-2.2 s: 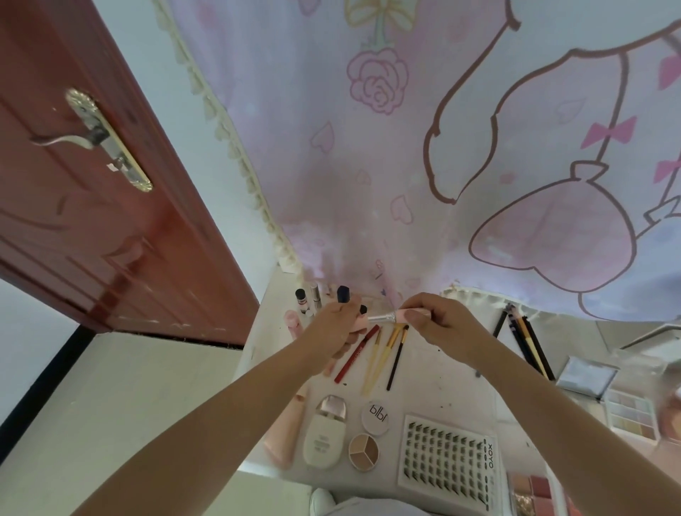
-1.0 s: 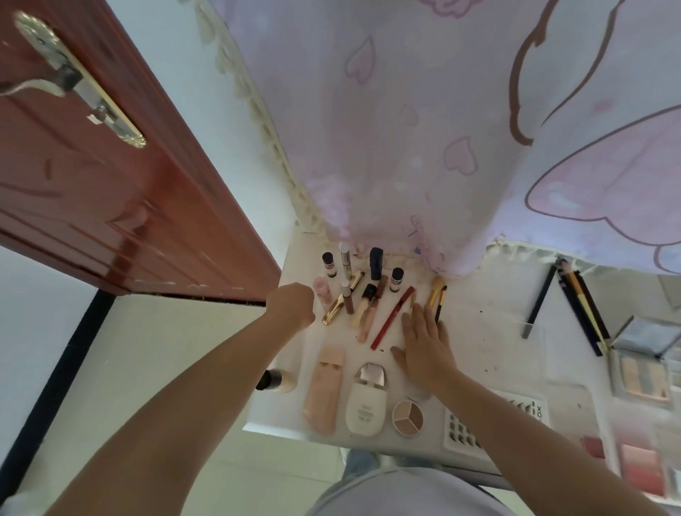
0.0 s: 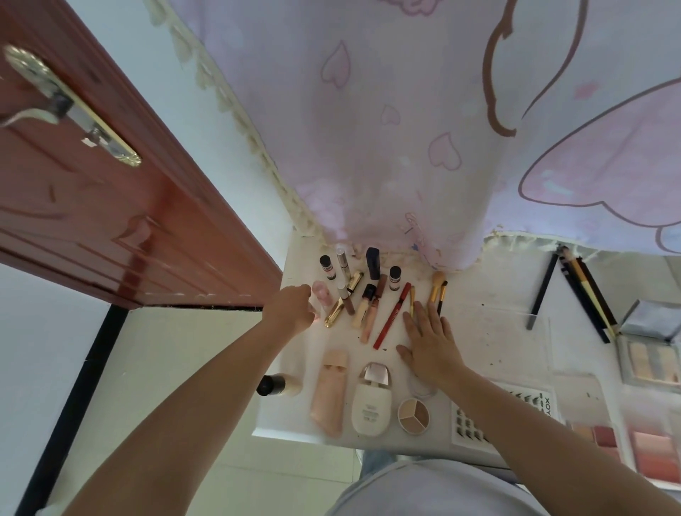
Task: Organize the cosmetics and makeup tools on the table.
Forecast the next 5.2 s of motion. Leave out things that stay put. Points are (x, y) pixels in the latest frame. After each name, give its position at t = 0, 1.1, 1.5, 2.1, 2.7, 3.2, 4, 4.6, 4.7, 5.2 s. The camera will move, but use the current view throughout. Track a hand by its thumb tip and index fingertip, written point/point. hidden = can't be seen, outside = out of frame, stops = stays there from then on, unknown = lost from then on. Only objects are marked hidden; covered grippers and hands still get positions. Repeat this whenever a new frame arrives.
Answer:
black makeup pencil with clear cap: (542, 290) (542, 290) (541, 284) (552, 271) (503, 307) (462, 322) (478, 295) (429, 199) (446, 206) (449, 261)
left hand: (307, 306)/(306, 298) (467, 307)/(459, 278) (466, 313)/(465, 287) (464, 291)/(457, 277) (436, 314)/(430, 319) (421, 307)/(404, 309) (437, 288)/(416, 287) (385, 200)/(354, 211) (404, 208)/(374, 218) (396, 254)/(372, 263)
right hand: (396, 342)/(404, 307) (532, 300)/(544, 302) (532, 298)/(535, 303) (527, 285)/(533, 287) (474, 287)/(463, 300) (487, 322)/(493, 329) (485, 287)/(503, 288) (596, 200)/(620, 208) (570, 208)/(575, 195) (506, 245)/(496, 239)

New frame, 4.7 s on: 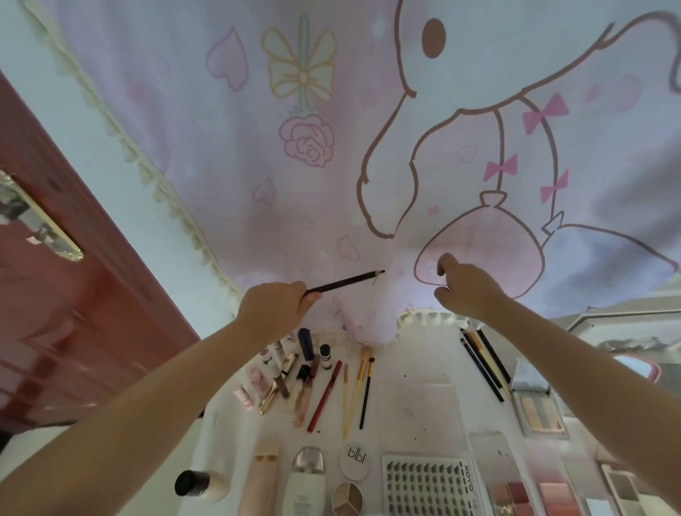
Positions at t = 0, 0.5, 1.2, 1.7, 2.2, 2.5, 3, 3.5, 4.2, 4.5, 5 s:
black makeup pencil with clear cap: (336, 284) (342, 323) (353, 355) (371, 382) (376, 379) (373, 377) (370, 402) stops
slim black eyeliner pen: (482, 370) (482, 370) (482, 370) (482, 370) (482, 370) (482, 370) (464, 350) (429, 342) (388, 344) (396, 343) (420, 322)
left hand: (320, 290)/(297, 299) (317, 329)/(297, 338) (328, 365)/(318, 360) (361, 410)/(352, 413) (373, 415)/(364, 419) (369, 410)/(359, 411) (370, 400)/(358, 399) (397, 367)/(387, 358) (366, 337)/(348, 355) (372, 334)/(355, 354) (357, 306)/(353, 317)
right hand: (441, 286)/(441, 276) (401, 315)/(394, 312) (387, 330)/(376, 328) (381, 355)/(371, 353) (379, 353)/(366, 351) (387, 349)/(369, 341) (474, 359)/(471, 354) (443, 330)/(445, 321) (403, 341)/(416, 354) (412, 346)/(427, 362) (436, 327)/(437, 340)

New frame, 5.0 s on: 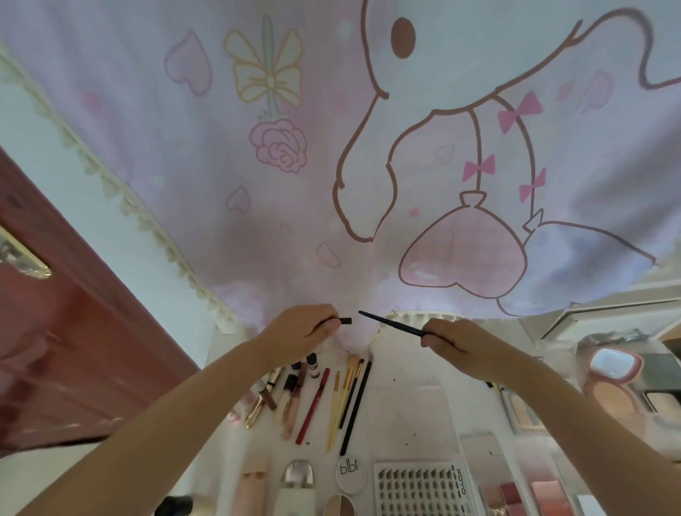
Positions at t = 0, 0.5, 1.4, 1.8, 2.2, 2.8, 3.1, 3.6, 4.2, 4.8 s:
slim black eyeliner pen: (404, 328) (397, 343) (451, 383) (450, 391) (451, 385) stops
slim black eyebrow pen: (460, 342) (460, 342) (460, 342) (464, 337) (449, 346) (458, 330) (453, 337) (423, 317) (435, 318) (433, 331)
left hand: (339, 315)/(336, 326) (351, 328)/(351, 339) (430, 349)/(437, 354) (424, 357)/(431, 356) (424, 346)/(428, 333) (445, 321)/(428, 333) (441, 321)/(424, 341) (393, 300)/(382, 320) (402, 326)/(418, 339) (389, 330)/(401, 347)
right hand: (420, 332)/(422, 346) (417, 355)/(421, 367) (459, 397)/(466, 401) (465, 362)/(464, 351) (456, 356)/(455, 356) (464, 322)/(461, 333) (463, 340)/(469, 356) (507, 348)/(493, 333) (484, 333)/(475, 306) (477, 330)/(462, 314)

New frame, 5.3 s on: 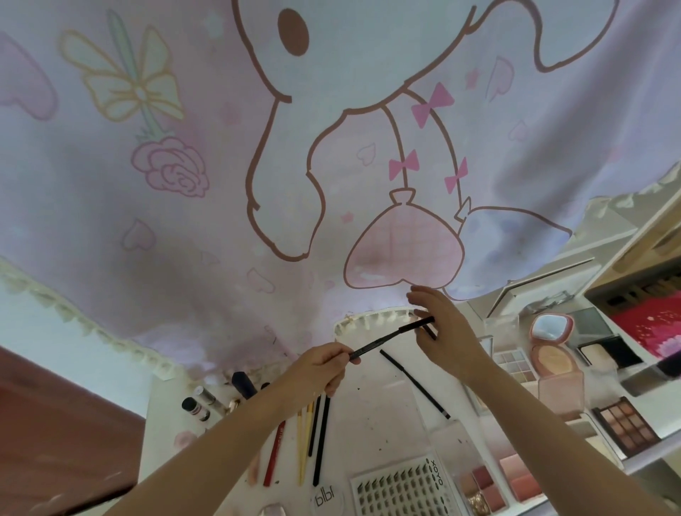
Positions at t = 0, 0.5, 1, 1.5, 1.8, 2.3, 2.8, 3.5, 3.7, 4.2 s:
slim black eyebrow pen: (385, 338) (390, 338) (412, 381) (420, 356) (420, 361) (415, 364) (406, 363) (410, 363) (410, 363) (419, 369)
thicker black makeup pen: (437, 336) (437, 336) (437, 336) (437, 336) (437, 336) (437, 336) (437, 336) (437, 336) (437, 336) (429, 323)
left hand: (346, 355)/(360, 366) (359, 360)/(369, 365) (380, 335)/(382, 333) (386, 341)/(393, 341) (373, 339)/(378, 341) (373, 340)/(379, 344) (380, 340)/(386, 341) (373, 338)/(381, 336) (374, 339)/(380, 342) (378, 347)/(390, 334)
right hand: (423, 330)/(402, 297) (402, 336)/(391, 335) (403, 372)/(399, 381) (436, 364)/(429, 369) (439, 372)/(423, 366) (431, 372)/(418, 362) (421, 369)/(413, 359) (419, 365)/(414, 358) (420, 367)/(414, 361) (432, 347)/(429, 331)

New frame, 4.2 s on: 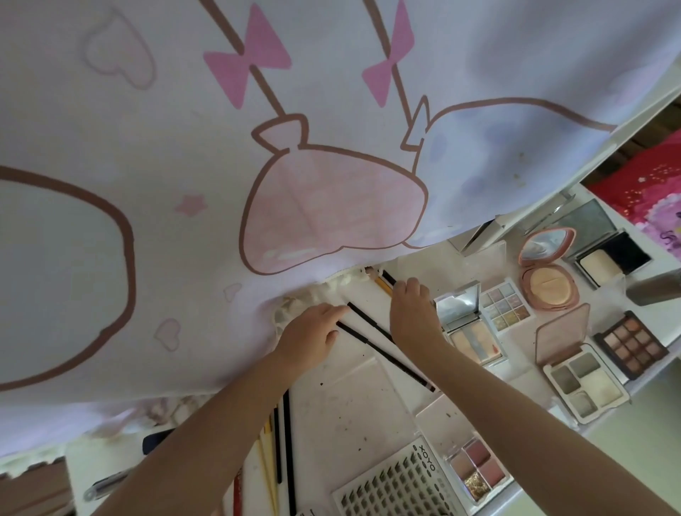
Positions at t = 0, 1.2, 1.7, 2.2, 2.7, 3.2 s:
thicker black makeup pen: (393, 281) (397, 402) (439, 367) (377, 421) (403, 386) (392, 328)
left hand: (335, 324)/(347, 300) (368, 392)/(364, 391) (94, 412)/(97, 501) (239, 435)/(262, 443) (327, 373)/(336, 370) (360, 302)/(366, 300)
right hand: (401, 308)/(395, 286) (422, 406)/(415, 419) (471, 362)/(507, 400) (406, 407)/(425, 422) (425, 386)/(438, 402) (417, 341)/(416, 339)

